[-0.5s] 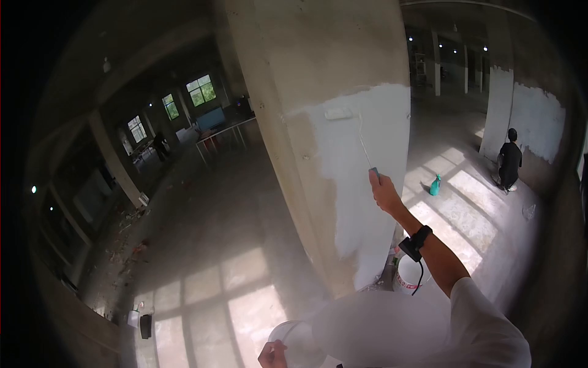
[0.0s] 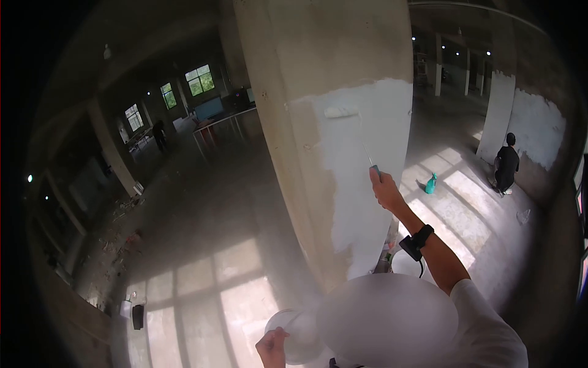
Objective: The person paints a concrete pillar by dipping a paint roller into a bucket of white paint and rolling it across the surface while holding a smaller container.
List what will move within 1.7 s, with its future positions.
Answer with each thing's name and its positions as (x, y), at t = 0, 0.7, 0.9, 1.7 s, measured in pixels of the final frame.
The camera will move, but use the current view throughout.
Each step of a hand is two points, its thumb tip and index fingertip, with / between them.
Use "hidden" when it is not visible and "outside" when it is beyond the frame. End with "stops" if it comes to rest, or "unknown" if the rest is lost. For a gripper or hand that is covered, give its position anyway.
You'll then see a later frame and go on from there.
small paint roller with teal handle: (362, 138) (357, 245) (364, 245) (377, 221)
small white paint pail: (294, 336) (333, 308) (352, 296) (382, 269)
left hand: (278, 327)/(286, 336) (317, 307)/(320, 316) (334, 295)/(336, 305) (370, 262)/(372, 269)
right hand: (372, 170)/(374, 187) (368, 261)/(373, 269) (378, 264)/(381, 273) (391, 237)/(392, 242)

